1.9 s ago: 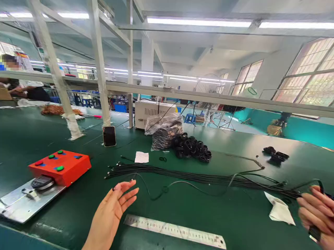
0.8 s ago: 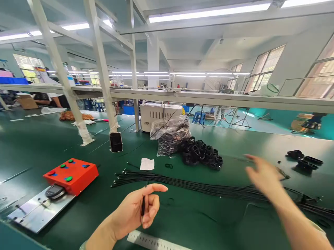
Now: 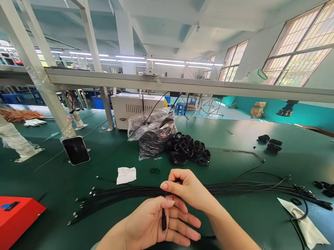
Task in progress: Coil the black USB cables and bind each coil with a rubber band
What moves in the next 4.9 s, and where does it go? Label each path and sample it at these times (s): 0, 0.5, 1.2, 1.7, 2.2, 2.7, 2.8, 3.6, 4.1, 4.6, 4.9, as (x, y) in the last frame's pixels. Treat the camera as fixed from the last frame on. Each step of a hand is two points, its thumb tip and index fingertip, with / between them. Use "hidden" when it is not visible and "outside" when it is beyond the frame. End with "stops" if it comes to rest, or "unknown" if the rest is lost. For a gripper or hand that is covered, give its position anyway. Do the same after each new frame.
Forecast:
black USB cable: (164, 215) (166, 214) (191, 222) (164, 211) (165, 215) (139, 196) (139, 196) (151, 194) (145, 198) (161, 190) (163, 191)
left hand: (173, 197)/(187, 208) (168, 191)/(191, 202) (180, 204)/(187, 203) (176, 211)/(185, 211) (178, 214)/(187, 213) (151, 178)/(162, 163) (150, 175)/(161, 162) (156, 175)/(167, 167) (154, 175)/(168, 169) (170, 193)/(185, 198) (171, 207)/(193, 204)
right hand: (162, 181)/(174, 188) (165, 177)/(180, 187) (167, 184)/(183, 191) (163, 179)/(179, 189) (159, 179)/(176, 188) unknown

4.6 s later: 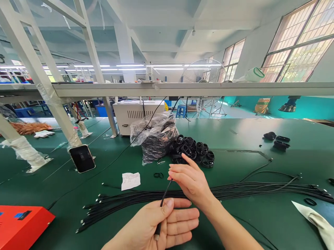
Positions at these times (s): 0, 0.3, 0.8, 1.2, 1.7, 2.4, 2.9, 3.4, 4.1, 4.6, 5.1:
black USB cable: (165, 194) (167, 196) (151, 203) (147, 212) (165, 211) (163, 218) (156, 213) (143, 216) (159, 233) outside (168, 245)
left hand: (174, 198)/(190, 202) (175, 211)/(197, 208) (162, 202)/(175, 180) (144, 185)/(152, 165) (161, 203)/(172, 186) (178, 241)/(196, 221) (167, 208)/(185, 238) unknown
right hand: (173, 175)/(167, 179) (172, 179)/(166, 184) (156, 203)/(154, 219) (162, 239)/(152, 216) (172, 204)/(170, 209) (164, 209)/(161, 208) (162, 197)/(160, 200) (171, 247)/(172, 239) (179, 245)/outside (171, 213)/(168, 217) (181, 209)/(180, 214)

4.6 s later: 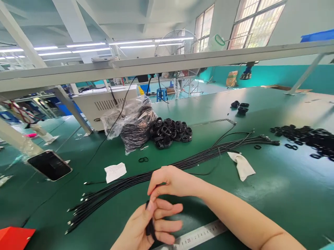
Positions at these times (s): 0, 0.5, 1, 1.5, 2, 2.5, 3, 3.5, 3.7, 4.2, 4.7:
black USB cable: (150, 222) (151, 215) (150, 218) (151, 218) (152, 211) (156, 211) (164, 218) (159, 207) (149, 204) (154, 212) (150, 214)
white wiping cloth: (242, 166) (242, 166) (242, 166) (239, 167) (198, 199) (160, 220) (185, 173) (203, 148) (230, 179) (252, 187) (252, 187)
left hand: (153, 198)/(166, 203) (168, 222)/(176, 212) (167, 230)/(175, 206) (165, 237)/(172, 199) (166, 213)/(167, 186) (168, 214)/(165, 185) (171, 214)/(176, 191) (167, 209)/(172, 203) (160, 199)/(162, 192) (166, 212)/(171, 203) (155, 196)/(167, 208)
right hand: (151, 190)/(150, 194) (160, 184)/(159, 188) (158, 185)/(158, 190) (231, 155)/(233, 157) (199, 180)/(198, 180) (156, 221)/(165, 218) (189, 160)/(186, 166) (201, 142)/(204, 147) (228, 175)/(232, 173) (177, 183)/(159, 176) (146, 187)/(142, 180)

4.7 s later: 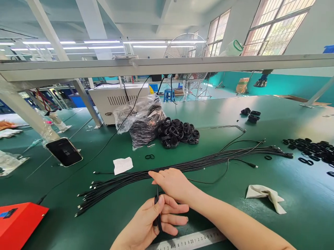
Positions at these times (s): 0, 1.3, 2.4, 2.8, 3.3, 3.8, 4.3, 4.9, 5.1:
black USB cable: (158, 208) (151, 213) (158, 214) (130, 191) (137, 192) (158, 207) (145, 189) (144, 201) (145, 197)
left hand: (164, 192)/(175, 204) (154, 187)/(166, 198) (162, 190)/(177, 195) (121, 179)/(128, 164) (132, 174)/(139, 164) (165, 190)/(177, 201) (139, 178)/(142, 191) (146, 185)/(154, 179) (155, 191)/(165, 193)
right hand: (154, 182)/(150, 175) (156, 183)/(154, 185) (161, 182)/(166, 180) (165, 190)/(166, 187) (164, 211)/(167, 213) (160, 166)/(162, 172) (152, 184)/(160, 198) (152, 199)/(153, 208) (154, 202)/(159, 208)

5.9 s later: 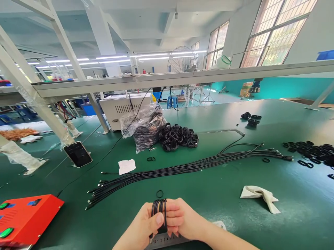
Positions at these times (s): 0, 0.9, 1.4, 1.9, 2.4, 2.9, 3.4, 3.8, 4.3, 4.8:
black USB cable: (159, 212) (158, 221) (161, 226) (161, 224) (162, 221) (159, 229) (159, 221) (158, 219) (157, 221) (158, 216)
left hand: (166, 214)/(178, 216) (175, 224)/(174, 234) unknown
right hand: (169, 221)/(165, 219) (157, 226)/(161, 224) (164, 224)/(150, 212) (162, 221)/(154, 217) (165, 214)/(158, 216) (158, 213)/(159, 228) (159, 214)/(155, 217) (161, 213)/(158, 210) (158, 213)/(163, 224) (161, 213)/(156, 216)

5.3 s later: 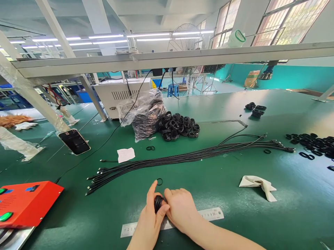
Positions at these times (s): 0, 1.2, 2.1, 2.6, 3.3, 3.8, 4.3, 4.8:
black USB cable: (158, 203) (155, 210) (151, 209) (144, 203) (154, 205) (148, 201) (150, 206) (160, 188)
black rubber band: (159, 181) (159, 181) hidden hidden (156, 198) (153, 206) (157, 203) (161, 187)
left hand: (164, 199)/(155, 182) (155, 212)/(160, 204) (154, 206)/(155, 207) (151, 194)/(153, 197) (159, 203)/(162, 205) (160, 200)/(159, 190) (164, 202)/(159, 183) (166, 197)/(165, 173)
right hand: (164, 199)/(164, 198) (161, 204)/(154, 200) (154, 195)/(153, 191) (152, 198)/(158, 200) (162, 212)/(155, 195) (159, 202)/(161, 205) (161, 198)/(161, 199) (165, 178)/(166, 184)

